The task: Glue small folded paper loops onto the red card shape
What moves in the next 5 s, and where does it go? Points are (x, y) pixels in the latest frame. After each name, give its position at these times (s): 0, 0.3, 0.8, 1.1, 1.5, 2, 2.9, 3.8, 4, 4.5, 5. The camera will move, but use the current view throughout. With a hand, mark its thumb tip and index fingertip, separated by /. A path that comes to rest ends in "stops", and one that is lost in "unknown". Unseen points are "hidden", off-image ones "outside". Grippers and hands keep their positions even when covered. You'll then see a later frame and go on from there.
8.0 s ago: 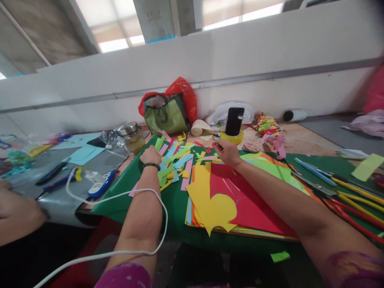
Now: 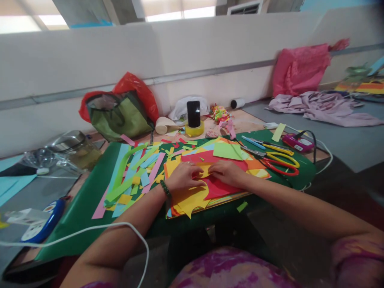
small yellow paper piece: (204, 170) (205, 169) (205, 169) (205, 166) (205, 168) (206, 167) (205, 165) (191, 155) (191, 156) (196, 163) (192, 157)
left hand: (206, 183)/(203, 176) (202, 173)/(202, 174) (180, 146)/(181, 147) (188, 152)/(185, 156) (201, 172)/(203, 174) (199, 169)/(200, 167) (197, 168)/(198, 163) unknown
right hand: (211, 173)/(206, 176) (210, 170)/(208, 174) (211, 169)/(213, 171) (212, 168)/(212, 171) (210, 170)/(209, 172) (211, 169)/(208, 164) (212, 164)/(214, 167) (197, 155)/(199, 148) (197, 156)/(199, 149) (199, 163)/(198, 153) (199, 156)/(199, 148)

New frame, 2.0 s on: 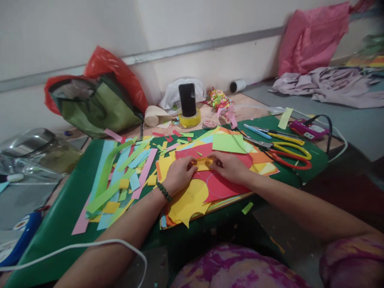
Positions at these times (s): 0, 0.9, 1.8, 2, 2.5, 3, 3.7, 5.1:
small yellow paper piece: (204, 164) (203, 162) (187, 153) (188, 155) (195, 162) (189, 156) stops
right hand: (209, 166)/(206, 160) (211, 162)/(214, 164) (193, 153)/(195, 143) (193, 154)/(195, 145) (195, 162)/(194, 149) (195, 153)/(195, 143) stops

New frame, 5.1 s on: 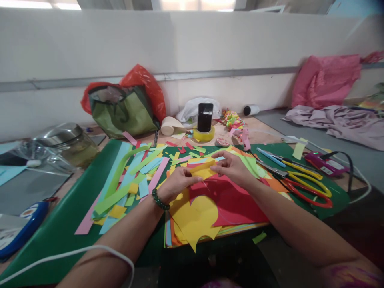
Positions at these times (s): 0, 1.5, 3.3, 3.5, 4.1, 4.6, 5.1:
small yellow paper piece: (203, 170) (206, 171) (208, 186) (207, 188) (214, 196) stops
yellow and black utility knife: (300, 168) (300, 168) (300, 168) (295, 175) (266, 209) (255, 213) (253, 214)
left hand: (206, 179)/(194, 184) (202, 182)/(192, 188) (206, 189)/(203, 190) (205, 191)/(202, 191) (214, 196)/(210, 199) (220, 218)/(219, 189) (224, 228)/(218, 187)
right hand: (209, 168)/(212, 159) (213, 169)/(216, 158) (289, 162)/(291, 160) unknown

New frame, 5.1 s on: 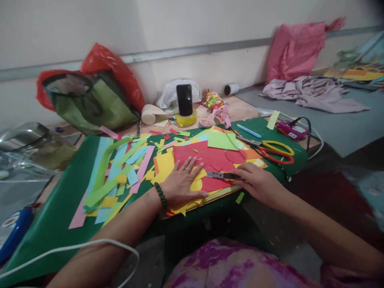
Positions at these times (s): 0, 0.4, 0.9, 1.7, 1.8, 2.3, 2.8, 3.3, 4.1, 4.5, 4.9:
yellow and black utility knife: (226, 176) (227, 177) (225, 176) (227, 175) (227, 175) (220, 180) (218, 180) (216, 179) (213, 185) (210, 189) (256, 138)
right hand: (236, 179)/(231, 176) (234, 179)/(229, 177) (234, 179)/(228, 177) (234, 177)/(228, 174) (234, 177)/(228, 174) (227, 181)/(221, 178) (227, 181)/(221, 178) (227, 181)/(221, 178) (224, 186)/(219, 183) (223, 191)/(218, 188) (256, 143)/(256, 138)

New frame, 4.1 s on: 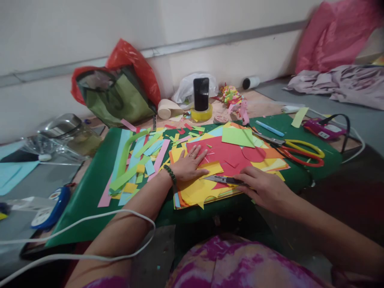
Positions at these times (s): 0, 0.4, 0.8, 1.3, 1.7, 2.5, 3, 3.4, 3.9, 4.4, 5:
small yellow paper piece: (212, 169) (212, 169) (210, 165) (210, 164) (204, 150) (196, 141) (198, 144) stops
yellow and black utility knife: (229, 181) (226, 184) (279, 135) (263, 130) (272, 130) stops
left hand: (210, 171)/(207, 150) (210, 170)/(207, 150) (207, 163)/(203, 145) (207, 170)/(203, 166) (203, 155)/(196, 158) (201, 144)/(196, 153) (198, 143)/(193, 149) (199, 145)/(198, 148) (203, 148)/(201, 150) (202, 148)/(199, 152) (201, 146)/(197, 151)
right hand: (239, 183)/(233, 180) (238, 188)/(232, 185) (279, 141)/(278, 134) (258, 131)/(262, 130) (213, 156)/(207, 150) (196, 136)/(199, 137) (199, 144)/(198, 142) (199, 143)/(201, 146) (199, 141)/(203, 142) (200, 142)/(204, 134) (200, 140)/(207, 134)

